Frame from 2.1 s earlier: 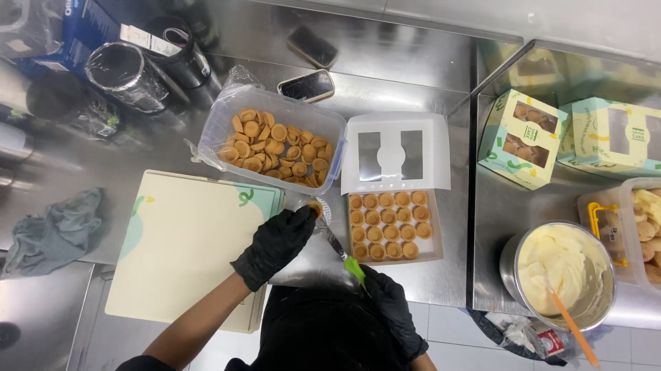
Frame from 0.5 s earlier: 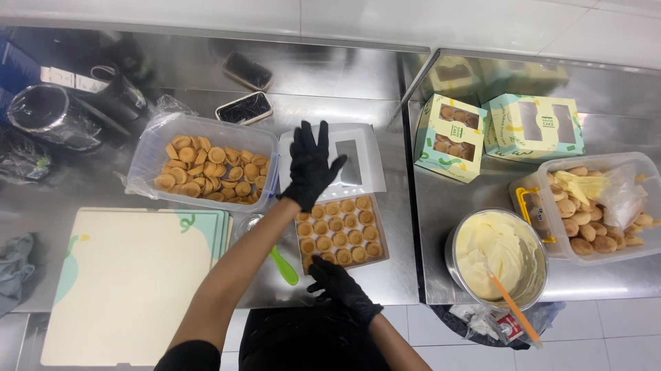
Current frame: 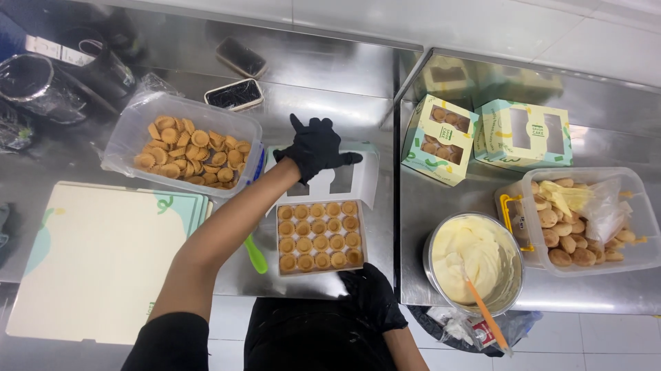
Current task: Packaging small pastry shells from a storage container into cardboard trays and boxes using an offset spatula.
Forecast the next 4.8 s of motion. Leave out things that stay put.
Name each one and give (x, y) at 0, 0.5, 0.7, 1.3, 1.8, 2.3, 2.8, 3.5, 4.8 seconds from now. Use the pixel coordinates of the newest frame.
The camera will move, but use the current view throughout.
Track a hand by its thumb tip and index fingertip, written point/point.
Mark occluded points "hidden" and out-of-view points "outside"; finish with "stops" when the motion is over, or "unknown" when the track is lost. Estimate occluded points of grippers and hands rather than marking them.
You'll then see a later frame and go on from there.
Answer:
windowed cardboard pastry box: (320, 234) (328, 232) (326, 232) (348, 227) (464, 147) (457, 140) stops
small cream cardboard tray: hidden hidden hidden hidden hidden hidden (168, 261) (174, 265) (149, 257)
stack of large cream cardboard trays: (108, 263) (108, 263) (108, 263) (108, 263) (108, 263) (98, 281) (70, 285) (80, 269) (50, 264)
left hand: (360, 156)/(324, 146) (361, 291)/(358, 247) (338, 262)/(330, 232) (290, 244)/(280, 225) (266, 297)/(280, 286) (89, 352)/(110, 331) (64, 347)/(72, 331) (175, 318)/(178, 301) (122, 304)/(147, 304)
right hand: (366, 266)/(348, 269) (390, 259)/(392, 243) (368, 249)/(373, 234) (391, 239)/(383, 241) (444, 166)/(434, 164) (439, 169)/(433, 167) (358, 213)/(353, 203) (342, 230)/(337, 223) (323, 249)/(313, 247)

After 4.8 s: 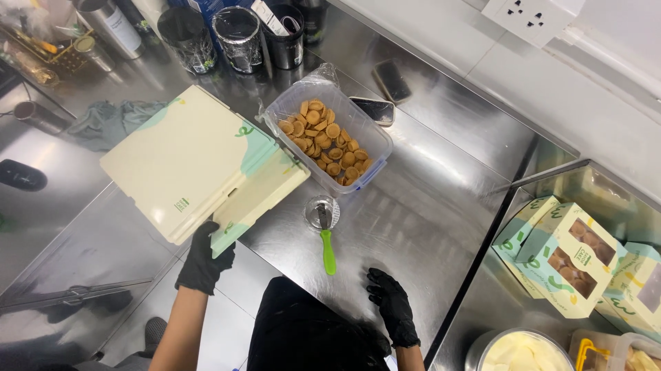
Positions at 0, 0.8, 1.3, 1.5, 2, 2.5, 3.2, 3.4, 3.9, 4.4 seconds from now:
green-handled offset spatula: (325, 234) (325, 234) (325, 234) (325, 234) (337, 225) (344, 229) (342, 231) (349, 235) (338, 232) (311, 231)
small cream cardboard tray: (253, 198) (444, 254) (379, 261) (378, 250) stops
stack of large cream cardboard trays: (190, 163) (201, 154) stops
small clear plastic cup: (322, 212) (322, 212) (322, 212) (322, 212) (322, 212) (322, 212) (322, 212) (322, 212) (307, 183) (306, 188)
small round pastry shell: hidden hidden hidden hidden (330, 160) (312, 201) (326, 252) (328, 246) (291, 199) (292, 185)
left hand: (214, 222)/(228, 233) (365, 260)/(363, 242) (338, 132)/(338, 132) (341, 132)/(341, 132) (318, 171)/(322, 163) (306, 214)/(308, 206) (326, 260)/(333, 247) (322, 245)/(334, 233) (282, 208)/(287, 205) (286, 192)/(290, 190)
right hand: (382, 278)/(372, 271) (463, 320)/(462, 312) (384, 323)/(388, 314) (368, 284)/(373, 275) (335, 246)/(345, 227) (357, 240)/(347, 245) (350, 243)/(350, 236) (360, 244)/(353, 244) (353, 247)/(343, 242) (317, 255)/(318, 229)

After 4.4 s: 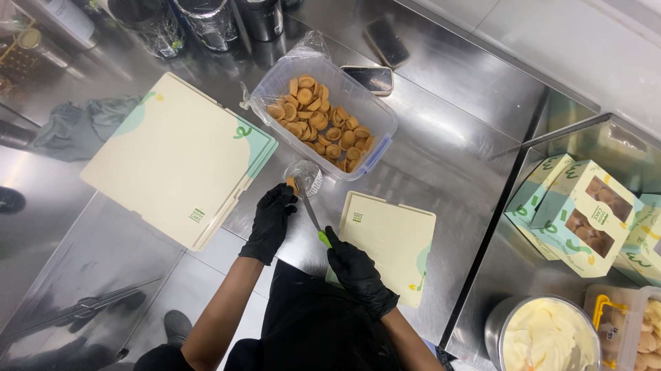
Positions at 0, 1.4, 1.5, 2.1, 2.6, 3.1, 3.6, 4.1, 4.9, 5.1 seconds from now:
green-handled offset spatula: (320, 232) (315, 219) (315, 217) (310, 217) (321, 216) (331, 219) (338, 222) (332, 221) (322, 220) (326, 217)
small round pastry shell: (292, 184) (406, 227) (409, 225) (408, 220) (410, 229) (411, 237) stops
small round pastry shell: hidden hidden hidden hidden hidden hidden hidden (281, 145) (289, 176) (294, 189)
left hand: (287, 192)/(290, 187) (390, 239)/(396, 229) (393, 239)/(398, 227) (393, 251)/(400, 218) (393, 260)/(403, 225) (310, 288)/(314, 283) (339, 119)/(341, 117) (268, 146)/(274, 147) (276, 179)/(280, 179) (278, 192)/(287, 190)
right hand: (329, 256)/(327, 228) (321, 247)/(314, 222) (321, 246)/(314, 222) (317, 249)/(296, 245) (328, 244)/(320, 221) (344, 243)/(329, 228) (352, 246)/(335, 232) (346, 252)/(336, 228) (328, 246)/(331, 217) (331, 241)/(334, 214)

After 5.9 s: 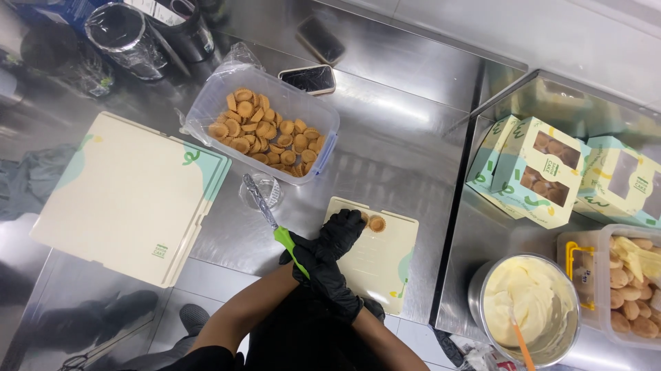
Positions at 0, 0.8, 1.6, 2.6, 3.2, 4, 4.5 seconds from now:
green-handled offset spatula: (278, 230) (296, 228) (305, 221) (300, 225) (276, 233) (292, 237) (324, 223)
small round pastry shell: hidden hidden (245, 153) (255, 195) (296, 208) (349, 225) (349, 225)
left hand: (357, 227)/(357, 220) (262, 137)/(256, 124) (231, 158)/(234, 156) (241, 206)/(246, 200) (342, 223)/(340, 221) (257, 120)/(257, 119) (264, 132)/(275, 131)
right hand: (296, 252)/(286, 237) (315, 241)/(301, 234) (325, 239)/(309, 229) (315, 243)/(307, 232) (288, 268)/(290, 241) (308, 263)/(302, 238) (335, 258)/(334, 227)

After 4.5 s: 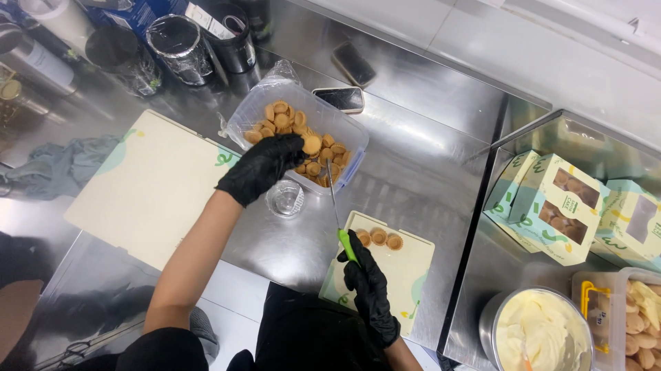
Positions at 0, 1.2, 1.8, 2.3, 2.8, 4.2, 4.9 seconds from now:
green-handled offset spatula: (342, 232) (306, 276) (327, 266) (369, 261) (382, 260) (427, 291) (413, 290)
small round pastry shell: (310, 144) (355, 248) stops
small round pastry shell: hidden hidden hidden hidden (336, 154) (354, 274) (355, 266)
left hand: (296, 139)/(305, 140) (353, 257)/(355, 252) (342, 281)/(353, 256) (304, 150)/(298, 134) (333, 154)/(339, 151) (343, 286)/(350, 280) (339, 275)/(354, 263)
right hand: (349, 267)/(351, 237) (336, 309)/(334, 292) (353, 293)/(346, 280) (386, 287)/(374, 271) (397, 282)/(376, 270) (434, 316)/(430, 298) (421, 315)/(416, 296)

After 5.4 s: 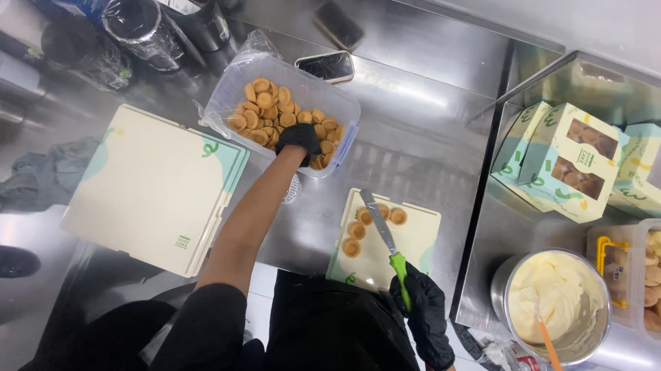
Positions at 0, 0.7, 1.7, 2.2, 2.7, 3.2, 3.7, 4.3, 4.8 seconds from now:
green-handled offset spatula: (396, 255) (419, 250) (463, 269) (475, 278) (460, 274) (420, 260) (385, 254) (304, 212) (338, 197)
small clear plastic cup: (285, 188) (285, 188) (285, 188) (285, 188) (285, 188) (285, 188) (285, 188) (285, 188) (319, 198)
small round pastry shell: hidden hidden hidden hidden hidden hidden hidden (230, 172) (296, 188)
left hand: (320, 143)/(310, 136) (311, 134)/(307, 133) (404, 229)/(411, 222) (399, 235)/(399, 233) (409, 219)/(412, 200) (320, 137)/(313, 129) (316, 153)/(318, 141) (234, 181)/(219, 171) (293, 198)/(289, 183)
right hand: (407, 280)/(397, 263) (427, 271)/(402, 257) (457, 295)/(464, 268) (479, 303)/(461, 296) (461, 293)/(445, 269) (420, 285)/(412, 261) (386, 274)/(378, 254) (312, 234)/(313, 205) (344, 208)/(346, 195)

